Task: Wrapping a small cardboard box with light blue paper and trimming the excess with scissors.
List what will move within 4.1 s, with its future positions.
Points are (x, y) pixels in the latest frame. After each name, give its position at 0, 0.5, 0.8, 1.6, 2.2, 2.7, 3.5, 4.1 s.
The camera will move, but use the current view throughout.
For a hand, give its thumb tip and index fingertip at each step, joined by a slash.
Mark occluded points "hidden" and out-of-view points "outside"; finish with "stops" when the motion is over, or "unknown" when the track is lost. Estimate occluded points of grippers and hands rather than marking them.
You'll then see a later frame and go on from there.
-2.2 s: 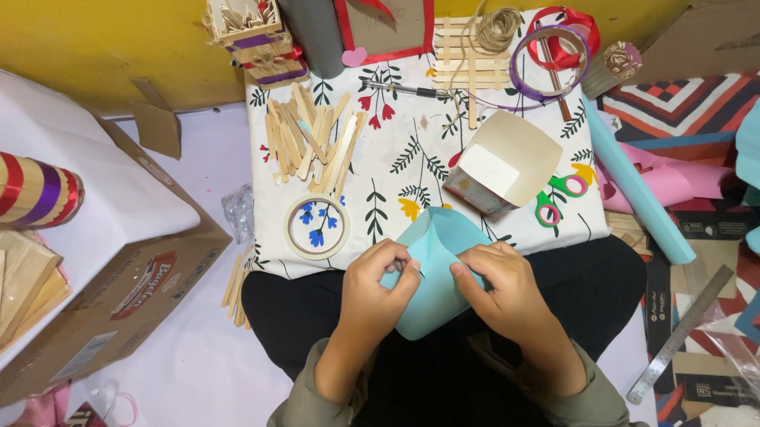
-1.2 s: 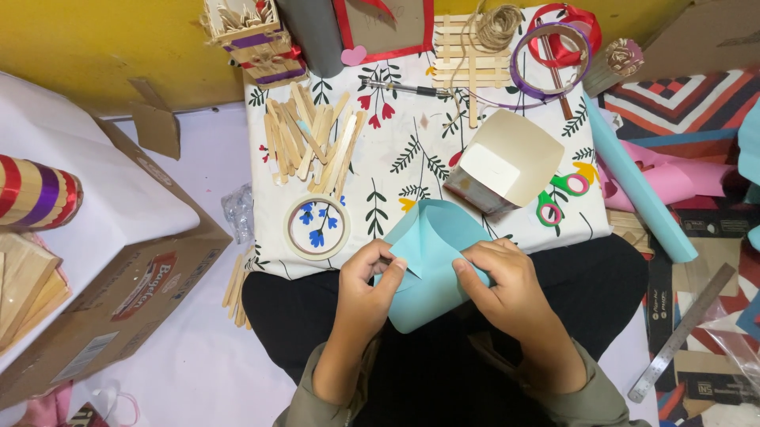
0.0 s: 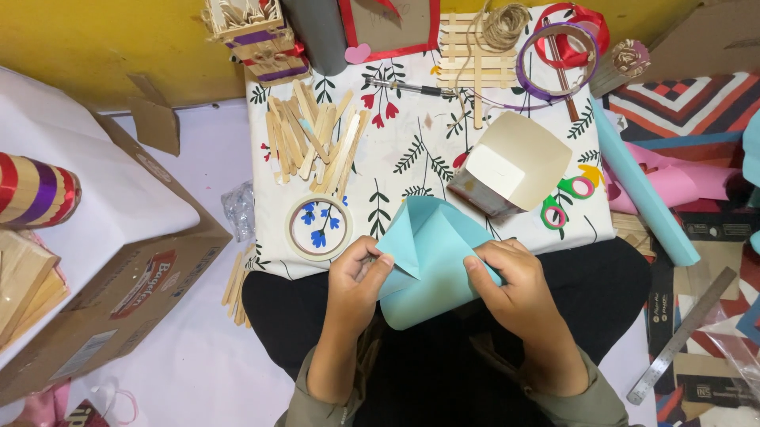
long light blue paper strip: (432, 263) (430, 254) (431, 236) (403, 200) (393, 183) (394, 197) (387, 179) (388, 177)
left hand: (390, 256)/(390, 264) (369, 246)/(373, 258) (338, 205)/(347, 213) (336, 50)/(344, 45) (345, 275)/(350, 253) (364, 208)/(342, 187) (353, 133)/(353, 132) (353, 141)/(355, 134)
right hand: (466, 256)/(466, 276) (475, 252)/(473, 272) (494, 261)/(484, 264) (492, 282)/(488, 267) (439, 237)/(437, 219) (440, 245)/(440, 248) (425, 257)/(427, 255) (416, 202)/(408, 187)

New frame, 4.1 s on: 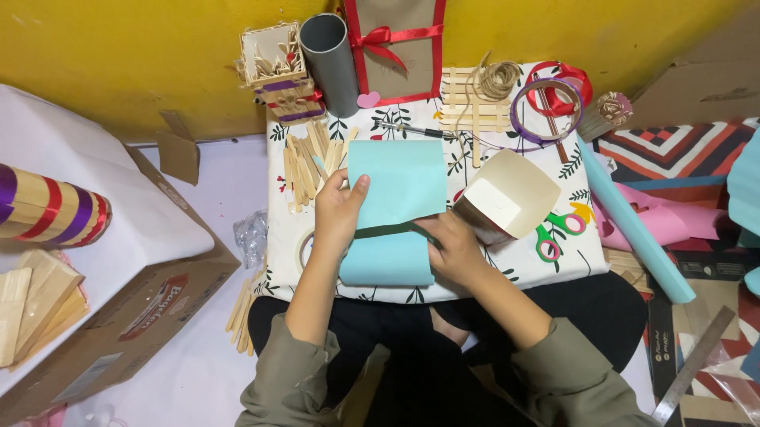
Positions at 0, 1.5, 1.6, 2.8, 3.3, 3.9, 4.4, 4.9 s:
long light blue paper strip: (392, 213) (394, 238) (392, 239) (387, 231) (394, 245) (381, 251) (385, 273) (396, 258)
green-handled scissors: (552, 230) (552, 230) (552, 230) (552, 230) (552, 230) (534, 244) (580, 255) (452, 344)
left hand: (361, 180)/(362, 173) (356, 373)/(365, 372) (357, 374)/(366, 374) (361, 365)/(373, 364) (398, 384)/(382, 361) (372, 367)/(372, 344) (380, 351)/(372, 335) (386, 343)/(369, 332)
right hand: (418, 237)/(411, 223) (426, 116)/(451, 91) (426, 111)/(452, 91) (421, 93)/(430, 76) (391, 169)/(386, 160) (536, 254)/(543, 224) (592, 283)/(595, 261) (468, 384)/(454, 345)

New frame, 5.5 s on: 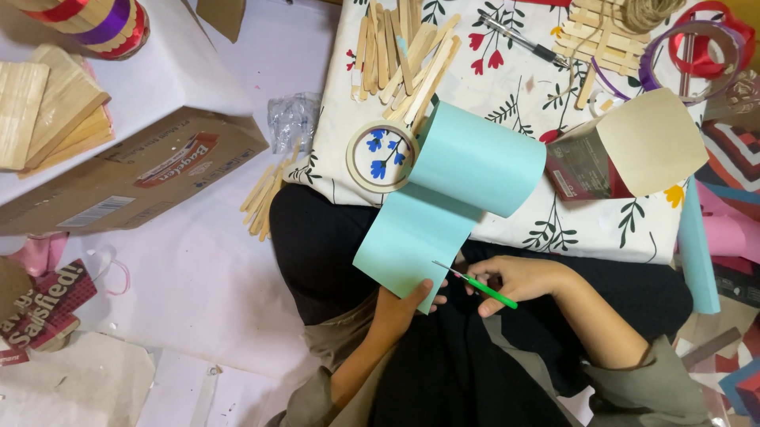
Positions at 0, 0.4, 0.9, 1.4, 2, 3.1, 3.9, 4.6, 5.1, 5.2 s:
green-handled scissors: (475, 285) (471, 289) (479, 273) (478, 275) (479, 278) (471, 276) (462, 271) (452, 266) (447, 263) (445, 263)
right hand: (480, 316)/(476, 297) (475, 324)/(475, 303) (482, 307)/(482, 290) (483, 308)/(479, 289) (482, 311)/(478, 292) (469, 310)/(475, 292) (456, 304)/(461, 285) (444, 299)/(460, 283) (435, 297)/(451, 279) (432, 296)/(451, 277)

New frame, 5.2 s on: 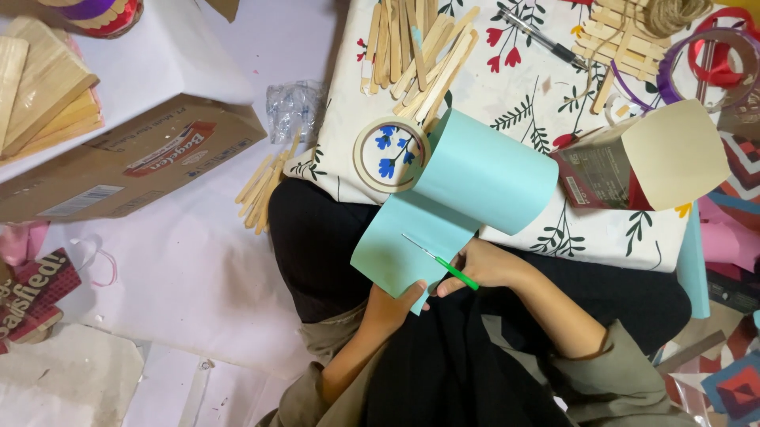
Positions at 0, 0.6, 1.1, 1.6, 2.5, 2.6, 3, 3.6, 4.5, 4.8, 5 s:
green-handled scissors: (443, 263) (450, 272) (459, 280) (436, 253) (432, 252) (431, 250) (423, 245) (422, 245) (405, 240) stops
left hand: (431, 278)/(414, 271) (428, 274)/(421, 270) (423, 272)/(419, 268) (423, 273)/(414, 265) (416, 270)/(415, 272) (416, 272)/(415, 272) (415, 272)/(416, 269) stops
right hand: (434, 298)/(452, 279) (441, 307)/(453, 286) (461, 328)/(453, 286) (435, 285)/(444, 264) (429, 286)/(441, 268) (426, 281)/(436, 264) (418, 276)/(429, 260) (415, 273)/(432, 255) (395, 269)/(418, 254) (391, 265)/(414, 250) (389, 261)/(414, 249)

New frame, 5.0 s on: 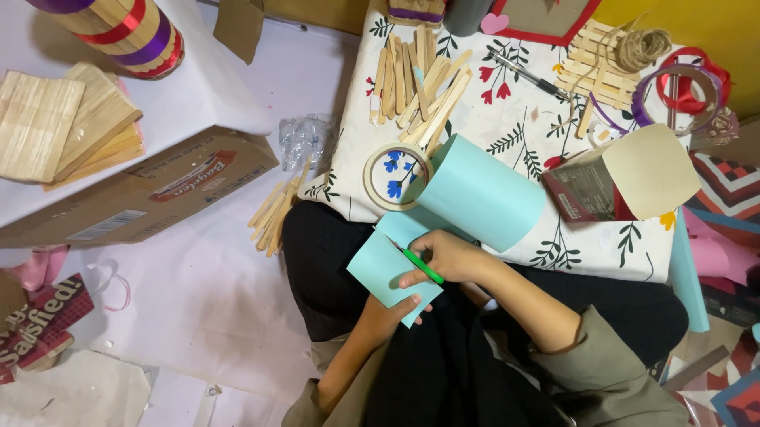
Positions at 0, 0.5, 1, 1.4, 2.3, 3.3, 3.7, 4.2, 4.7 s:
long light blue paper strip: (471, 204) (471, 204) (471, 204) (471, 204) (506, 199) outside (710, 141) (735, 168) (636, 145)
small light blue paper rectangle: (382, 273) (311, 227) (397, 112) (411, 95) stops
green-handled scissors: (412, 257) (453, 310) (624, 301) (621, 235) (644, 218) stops
small open cardboard box: (621, 176) (621, 176) (621, 176) (621, 176) (621, 176) (621, 176) (621, 176) (636, 172) (552, 141)
left hand: (421, 292)/(416, 280) (342, 256)/(343, 258) (396, 155)/(386, 164) (379, 153)/(351, 121) (442, 249)/(430, 224) (518, 139)/(530, 104) (562, 219)/(556, 154) (588, 206)/(633, 186) (542, 162)/(550, 167)
right hand: (400, 281)/(423, 269) (469, 356)/(449, 311) (622, 324)/(620, 284) (610, 249)/(632, 245) (517, 241)/(520, 229) (742, 195)/outside (631, 263)/(642, 238) (623, 272)/(630, 246) (570, 233)/(576, 209)

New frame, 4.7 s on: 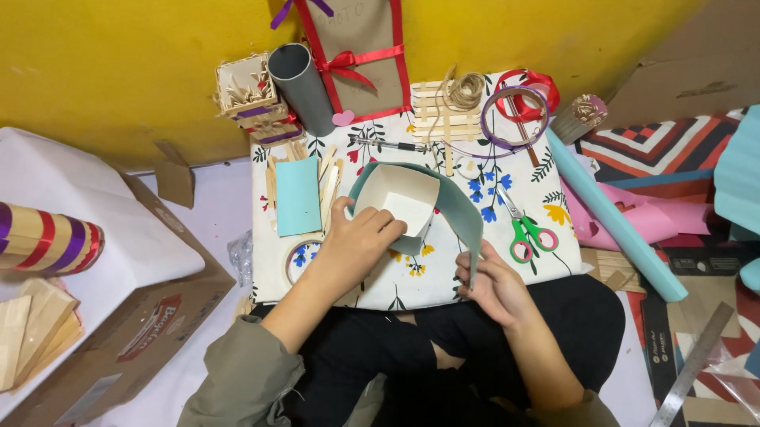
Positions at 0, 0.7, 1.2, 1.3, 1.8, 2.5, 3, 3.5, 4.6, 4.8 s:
long light blue paper strip: (445, 192) (435, 197) (410, 220) (406, 220) (393, 224) (394, 229) (395, 227) stops
small open cardboard box: (398, 204) (395, 194) (393, 220) (392, 220) (396, 223) stops
left hand: (391, 227)/(399, 228) (407, 227)/(404, 228) (391, 233)/(390, 227) (382, 232)/(387, 229) (361, 241)/(370, 224) (365, 243)/(374, 227) (368, 241)/(376, 226) (362, 241)/(376, 227) (377, 236)/(378, 226) (374, 235)/(377, 229)
right hand: (475, 263)/(471, 240) (458, 272)/(456, 252) (454, 254)/(466, 248) (452, 249)/(469, 241) (438, 249)/(446, 220) (444, 250)/(445, 218) (445, 251)/(457, 236) (443, 247)/(448, 224) stops

